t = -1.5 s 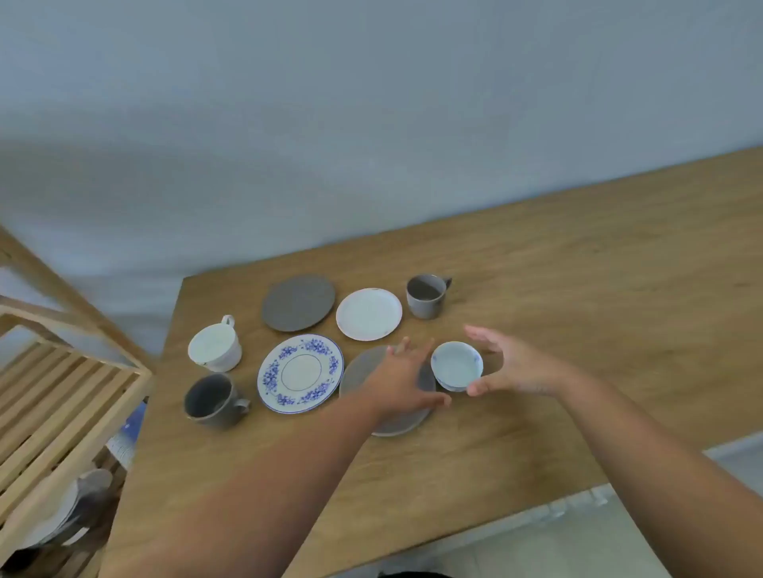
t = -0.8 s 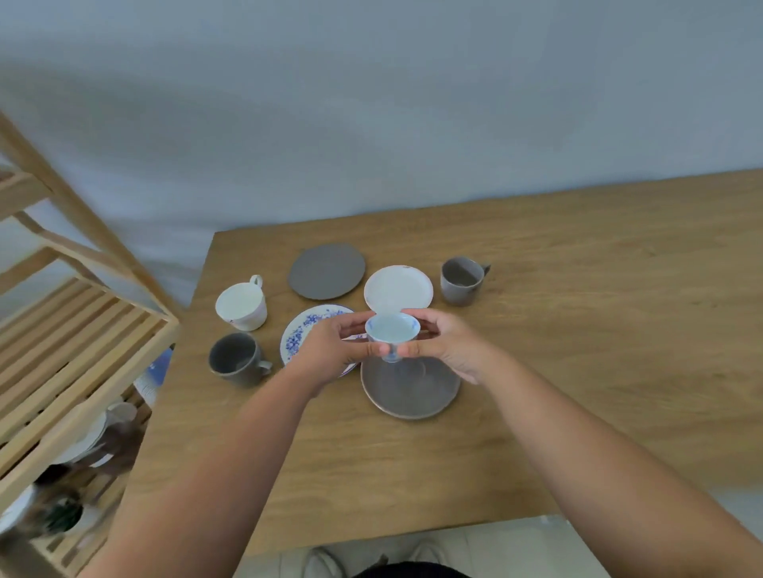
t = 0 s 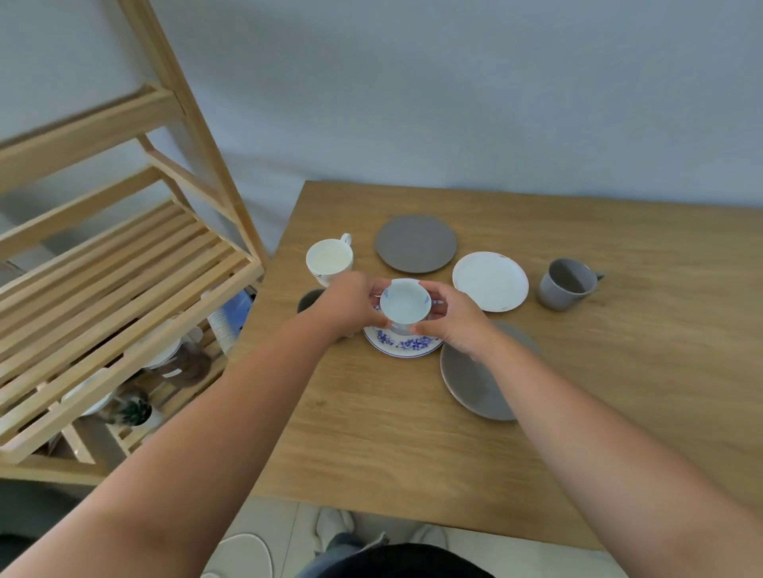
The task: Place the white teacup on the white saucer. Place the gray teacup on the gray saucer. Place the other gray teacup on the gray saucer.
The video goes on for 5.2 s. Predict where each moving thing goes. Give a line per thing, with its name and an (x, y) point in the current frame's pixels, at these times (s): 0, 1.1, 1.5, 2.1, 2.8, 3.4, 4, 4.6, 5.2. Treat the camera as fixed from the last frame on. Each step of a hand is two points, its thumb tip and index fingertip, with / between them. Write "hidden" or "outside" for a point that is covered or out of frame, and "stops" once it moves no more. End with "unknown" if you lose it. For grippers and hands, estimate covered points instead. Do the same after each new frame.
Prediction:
gray teacup: (310, 301) (395, 353) (484, 352) (497, 367) stops
gray teacup: (568, 284) (568, 284) (568, 284) (568, 284) (570, 271) (413, 210) (415, 221) stops
left hand: (387, 330)/(395, 286) (381, 363)/(379, 325) (478, 377)/(481, 328) (544, 312)/(536, 283) (578, 288)/(566, 252) (408, 225)/(411, 196) (409, 236)/(416, 211) (365, 247)/(353, 209) (347, 287)/(325, 251)
right hand: (403, 334)/(414, 287) (430, 344)/(418, 341) (527, 347)/(518, 335) (618, 306)/(622, 281) (608, 267)/(598, 266) (443, 205)/(437, 208) (442, 217)/(439, 217) (415, 198)/(398, 196) (349, 280)/(343, 245)

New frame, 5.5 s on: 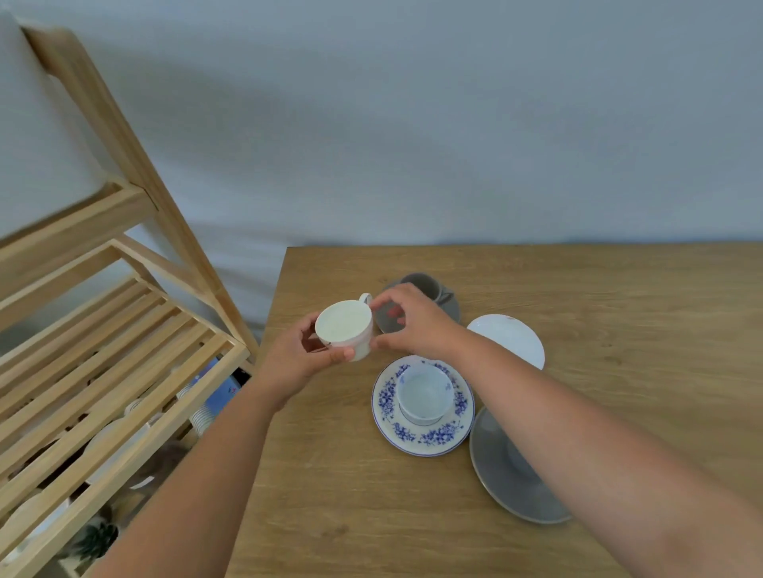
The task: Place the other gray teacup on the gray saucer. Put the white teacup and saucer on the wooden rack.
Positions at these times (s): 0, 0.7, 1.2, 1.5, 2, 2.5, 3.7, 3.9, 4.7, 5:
white teacup: (345, 329) (495, 308) (503, 331) (500, 333) (494, 333) (502, 329) (153, 388) (71, 444) outside outside
white saucer: (508, 342) (508, 342) (508, 342) (508, 342) (503, 353) (511, 352) (152, 424) (65, 475) outside outside
left hand: (357, 359)/(341, 316) (507, 334)/(501, 288) (514, 359)/(508, 314) (509, 365)/(482, 307) (494, 322)/(472, 341) (499, 314)/(469, 319) (83, 413)/(105, 427) (1, 475)/(22, 486) outside outside
right hand: (369, 345)/(368, 300) (528, 329)/(526, 303) (538, 344)/(535, 326) (543, 350)/(540, 323) (535, 354)/(532, 344) (551, 352)/(541, 340) (209, 385)/(200, 375) (124, 427)/(109, 427) (39, 464)/(43, 456) (28, 520)/(66, 445)

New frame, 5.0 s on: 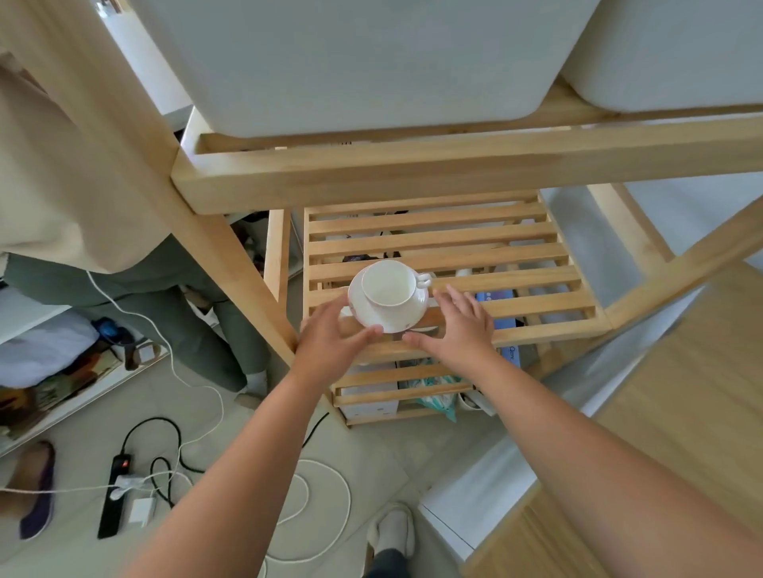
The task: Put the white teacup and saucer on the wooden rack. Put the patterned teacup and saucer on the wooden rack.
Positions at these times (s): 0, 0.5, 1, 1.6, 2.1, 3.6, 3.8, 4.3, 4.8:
pale blue patterned teacup: outside outside outside outside outside outside (683, 456) (495, 317) (388, 297)
white teacup: (389, 287) (381, 260) (366, 218) (365, 209) stops
white saucer: (389, 301) (380, 273) (365, 232) (364, 222) stops
blue floral patterned saucer: outside outside outside outside outside (743, 537) (658, 460) (484, 327) (385, 309)
left hand: (383, 322)/(360, 295) (366, 296)/(342, 268) (356, 254)/(333, 233) (367, 268)/(343, 246) (456, 352)/(453, 321) (716, 541)/(695, 476) (633, 471)/(614, 417) (463, 352)/(449, 323) (367, 341)/(349, 311)
right hand: (404, 329)/(436, 290) (393, 291)/(421, 259) (382, 248)/(405, 225) (385, 265)/(400, 239) (494, 361)/(478, 328) outside (714, 528)/(723, 508) (528, 355)/(530, 342) (425, 321)/(423, 313)

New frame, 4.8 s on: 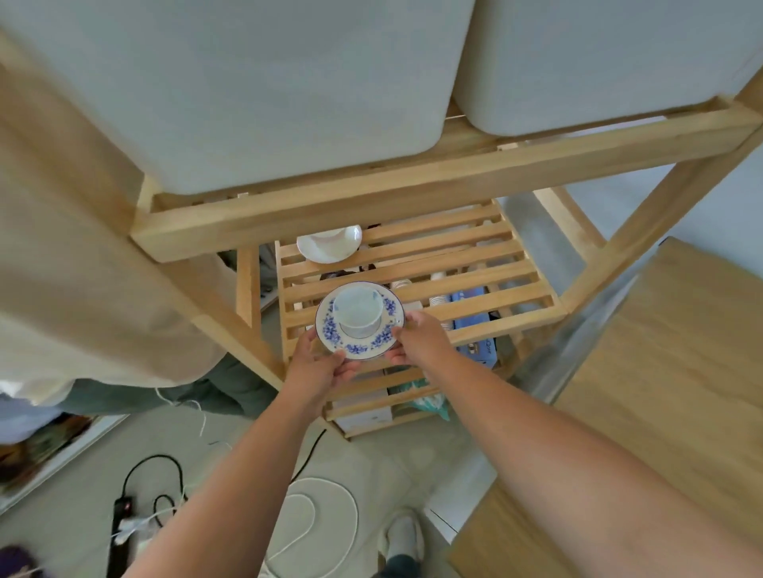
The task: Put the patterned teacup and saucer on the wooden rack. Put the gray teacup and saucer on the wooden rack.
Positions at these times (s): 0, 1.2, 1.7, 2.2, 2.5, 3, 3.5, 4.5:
pale blue patterned teacup: (358, 310) (338, 302) stops
gray teacup: outside outside outside outside outside (609, 422) (485, 306) (460, 276)
blue floral patterned saucer: (359, 321) (340, 308) stops
gray saucer: outside outside outside outside outside (596, 438) (479, 322) (458, 292)
left hand: (342, 353)/(323, 327) (605, 501)/(612, 474) outside outside outside (550, 452)/(534, 405) (451, 351)/(429, 316) (446, 320)/(419, 290)
right hand: (395, 328)/(392, 320) (671, 548)/(654, 528) outside outside outside (644, 476)/(655, 461) (521, 338)/(526, 324) (470, 327)/(500, 290)

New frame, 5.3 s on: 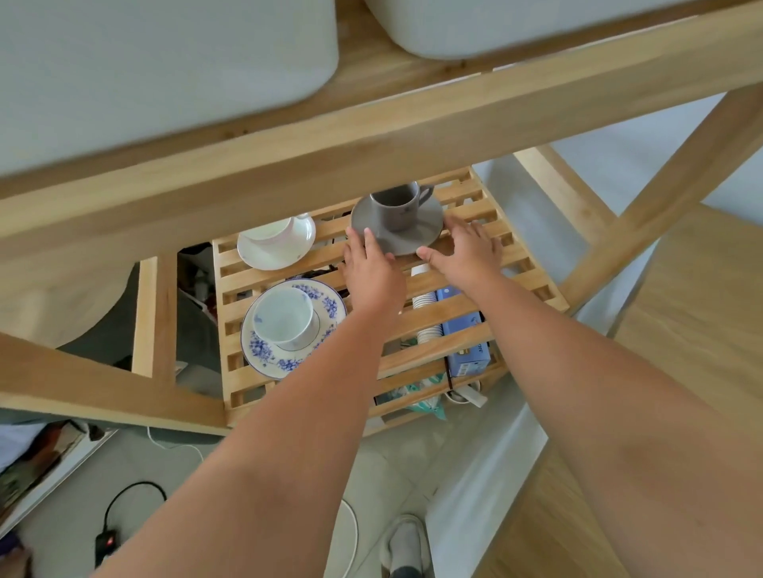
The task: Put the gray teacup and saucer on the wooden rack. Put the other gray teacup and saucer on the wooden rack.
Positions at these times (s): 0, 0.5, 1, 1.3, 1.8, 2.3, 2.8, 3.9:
gray teacup: outside outside outside outside outside outside outside (501, 304)
gray saucer: outside outside outside outside outside outside outside (482, 319)
left hand: (380, 253)/(360, 227) (382, 259)/(354, 234) (492, 340)/(494, 317) (726, 471)/(728, 419) outside outside outside (453, 359)/(427, 315)
right hand: (420, 247)/(442, 218) (431, 263)/(444, 232) (533, 341)/(525, 315) outside outside outside outside (554, 336)/(549, 313)

